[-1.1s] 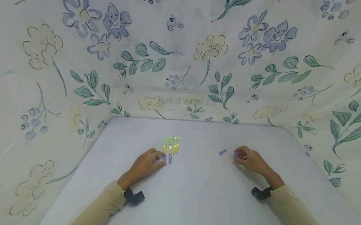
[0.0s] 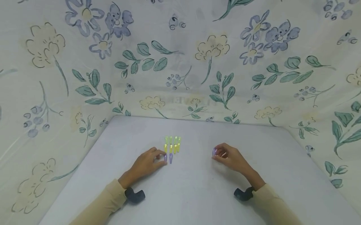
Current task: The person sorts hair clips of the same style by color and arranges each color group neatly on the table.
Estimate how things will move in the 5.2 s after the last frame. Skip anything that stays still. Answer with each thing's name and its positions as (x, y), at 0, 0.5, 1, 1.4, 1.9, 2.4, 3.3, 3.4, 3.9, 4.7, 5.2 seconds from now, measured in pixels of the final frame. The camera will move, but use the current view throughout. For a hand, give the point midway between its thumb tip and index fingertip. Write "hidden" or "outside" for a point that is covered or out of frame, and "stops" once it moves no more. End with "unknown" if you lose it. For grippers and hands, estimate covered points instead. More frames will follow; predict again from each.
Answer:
purple hair clip: (214, 152) (193, 152) (180, 155) (176, 157) stops
right hand: (210, 154) (188, 154) (177, 156) (173, 156) (172, 159) (171, 160) (172, 159) (172, 159) (171, 159) (212, 147) (221, 151)

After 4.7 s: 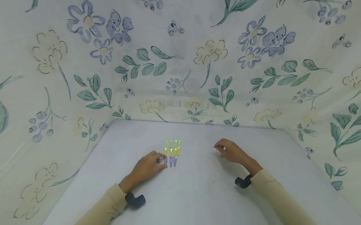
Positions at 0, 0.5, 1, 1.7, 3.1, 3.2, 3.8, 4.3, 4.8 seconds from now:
purple hair clip: (223, 154) (223, 154) (223, 154) (222, 155) (207, 155) (204, 155) (187, 157) (182, 158) (179, 160)
right hand: (212, 149) (221, 153) (221, 155) (220, 156) (203, 156) (201, 157) (183, 158) (178, 159) (175, 161)

